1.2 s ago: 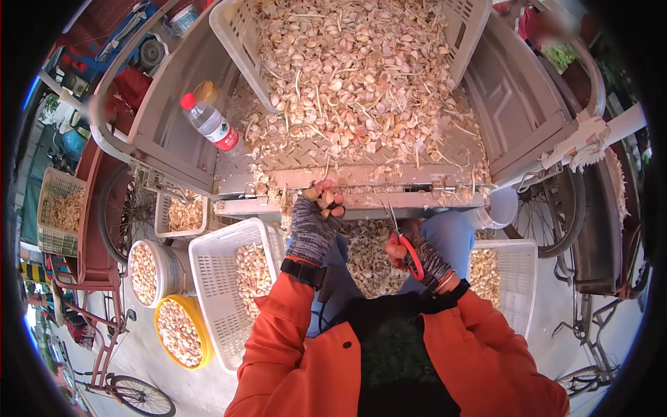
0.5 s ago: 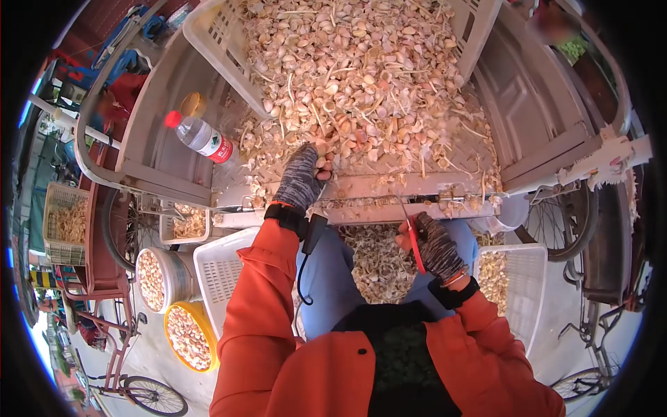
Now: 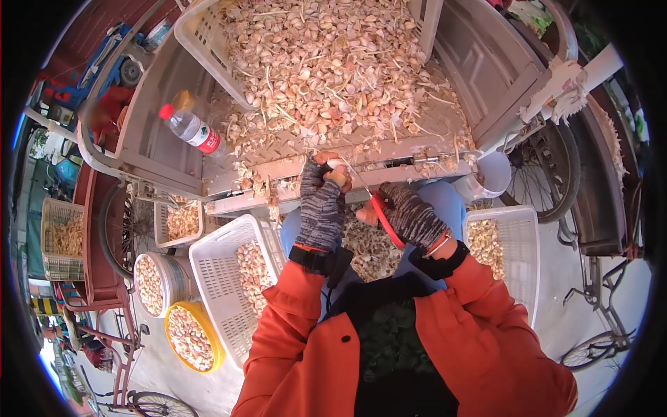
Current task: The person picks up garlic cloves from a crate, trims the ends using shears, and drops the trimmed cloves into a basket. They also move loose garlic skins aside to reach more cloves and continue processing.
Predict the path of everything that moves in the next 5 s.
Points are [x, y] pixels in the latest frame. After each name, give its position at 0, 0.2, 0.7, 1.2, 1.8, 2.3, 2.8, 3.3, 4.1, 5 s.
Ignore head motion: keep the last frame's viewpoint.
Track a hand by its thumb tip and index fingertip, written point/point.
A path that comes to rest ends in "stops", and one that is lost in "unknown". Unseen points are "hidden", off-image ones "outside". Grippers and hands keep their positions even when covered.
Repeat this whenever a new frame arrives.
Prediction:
red-handled shears: [374, 201] [374, 203] [374, 198] [359, 207] [382, 187] [385, 179] [378, 208] [379, 209] [368, 211] [391, 223]
garlic clove: hidden hidden hidden hidden [307, 111] [366, 179] [343, 194] [348, 195] hidden hidden
left hand: [343, 169]/[336, 158] [349, 178]/[342, 170] [333, 186]/[331, 178] [240, 261]/[230, 259] [316, 120]/[309, 111] [347, 170]/[359, 174] [339, 199]/[349, 185] [335, 199]/[344, 186] [287, 134]/[283, 131] [271, 130]/[286, 142]
right hand: [362, 214]/[378, 197] [359, 220]/[374, 205] [369, 205]/[373, 223] [355, 217]/[360, 210] [380, 199]/[385, 186] [370, 182]/[371, 169] [364, 221]/[370, 202] [372, 228]/[383, 204] [362, 217]/[366, 208] [384, 231]/[390, 220]

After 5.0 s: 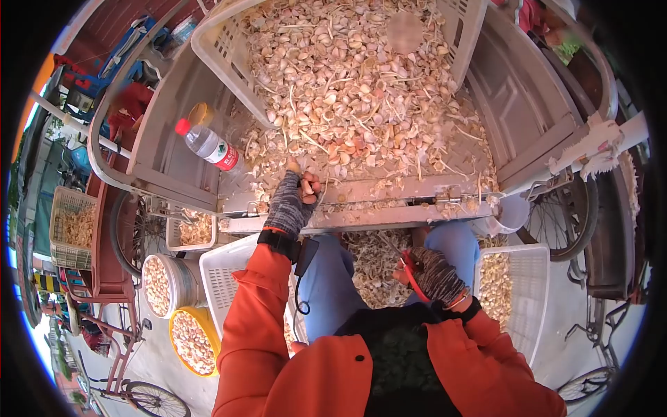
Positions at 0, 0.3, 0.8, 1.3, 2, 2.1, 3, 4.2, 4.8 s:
red-handled shears: [406, 267] [422, 255] [544, 256] [433, 244] [403, 247] [402, 245] [410, 231] [416, 220] [400, 240]
handful of garlic cloves: [307, 187] [319, 181] [339, 172] [385, 221] [302, 235] [252, 271] hidden hidden hidden
handful of garlic cloves: hidden hidden hidden hidden hidden hidden [326, 149] [331, 151] [363, 207]
left hand: [292, 158]/[307, 173] [330, 163]/[328, 147] [322, 158]/[338, 157] [378, 222]/[392, 210] [294, 242]/[304, 234] [249, 264]/[256, 261] [327, 158]/[323, 141] [327, 143]/[328, 142] [360, 207]/[356, 203]
right hand: [398, 275]/[406, 263] [415, 261]/[421, 250] [533, 272]/[530, 258] [428, 261]/[446, 234] [389, 260]/[396, 251] [390, 258]/[395, 251] [405, 244]/[412, 233] [407, 232]/[414, 216] [392, 250]/[408, 235]

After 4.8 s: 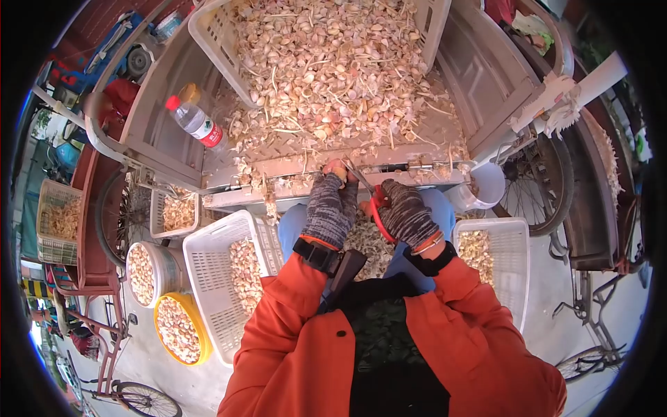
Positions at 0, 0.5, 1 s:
red-handled shears: [374, 196] [376, 202] [376, 212]
left hand: [336, 166]/[332, 164] [342, 170]/[341, 169] [311, 144]/[307, 141]
right hand: [367, 204]/[381, 192] [374, 205]/[382, 190] [366, 218]/[367, 221]

